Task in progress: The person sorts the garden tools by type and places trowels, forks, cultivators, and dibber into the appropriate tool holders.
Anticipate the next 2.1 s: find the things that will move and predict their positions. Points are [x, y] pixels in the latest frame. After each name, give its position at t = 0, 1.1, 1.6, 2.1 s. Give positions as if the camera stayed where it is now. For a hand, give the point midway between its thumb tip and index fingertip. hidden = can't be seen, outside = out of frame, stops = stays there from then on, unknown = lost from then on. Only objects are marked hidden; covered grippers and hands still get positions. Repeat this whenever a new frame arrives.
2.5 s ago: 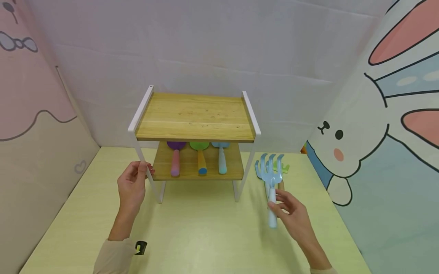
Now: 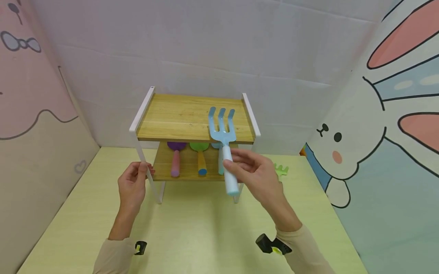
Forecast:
light blue garden fork: [226, 149] [205, 127] [194, 120] [184, 113]
right hand: [226, 157] [202, 131] [191, 123] [180, 118]

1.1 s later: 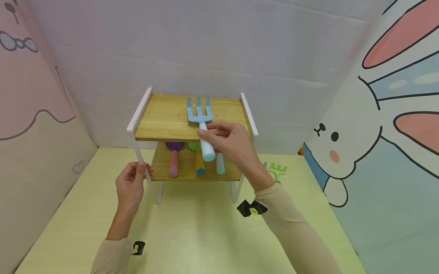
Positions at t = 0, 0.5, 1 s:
light blue garden fork: [202, 126] [192, 119] [182, 113]
right hand: [200, 131] [188, 122] [178, 118]

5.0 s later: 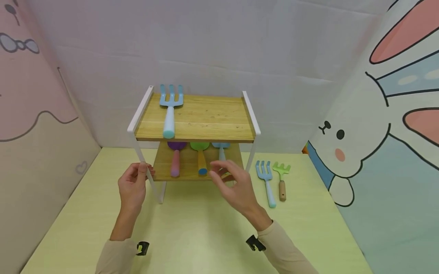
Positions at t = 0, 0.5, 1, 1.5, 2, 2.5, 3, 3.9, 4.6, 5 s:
right hand: [210, 171] [221, 177] [237, 180] [251, 178] [259, 178] [261, 181] [264, 179] [269, 185] [266, 189] [266, 189]

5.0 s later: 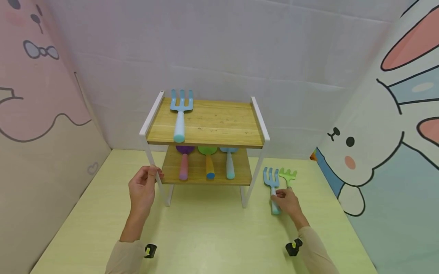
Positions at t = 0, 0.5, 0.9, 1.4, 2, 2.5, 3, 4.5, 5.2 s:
light blue garden fork: [273, 190] [272, 192] [273, 193] [274, 192] [275, 193] [277, 194] [280, 194] [282, 199] [263, 197]
right hand: [273, 195] [272, 196] [271, 198] [271, 198] [271, 201] [272, 203] [275, 203] [277, 209] [261, 209]

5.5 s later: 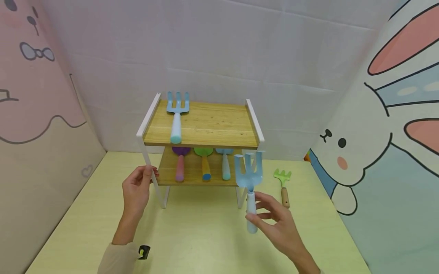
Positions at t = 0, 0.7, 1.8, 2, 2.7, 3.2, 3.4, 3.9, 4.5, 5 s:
light blue garden fork: [250, 193] [235, 180] [224, 160] [221, 157] [215, 140] [214, 129] [213, 128] [210, 124] [207, 119] [204, 116]
right hand: [248, 206] [236, 195] [226, 174] [224, 171] [216, 150] [213, 136] [211, 134] [208, 128] [204, 122] [201, 120]

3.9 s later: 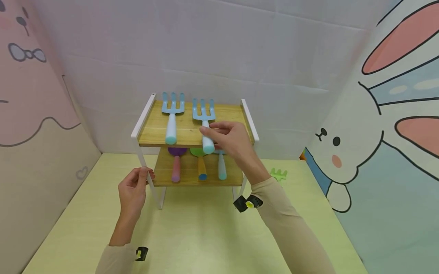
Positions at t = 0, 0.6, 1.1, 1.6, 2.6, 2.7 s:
light blue garden fork: [205, 124] [201, 119] stops
right hand: [203, 128] [199, 122] stops

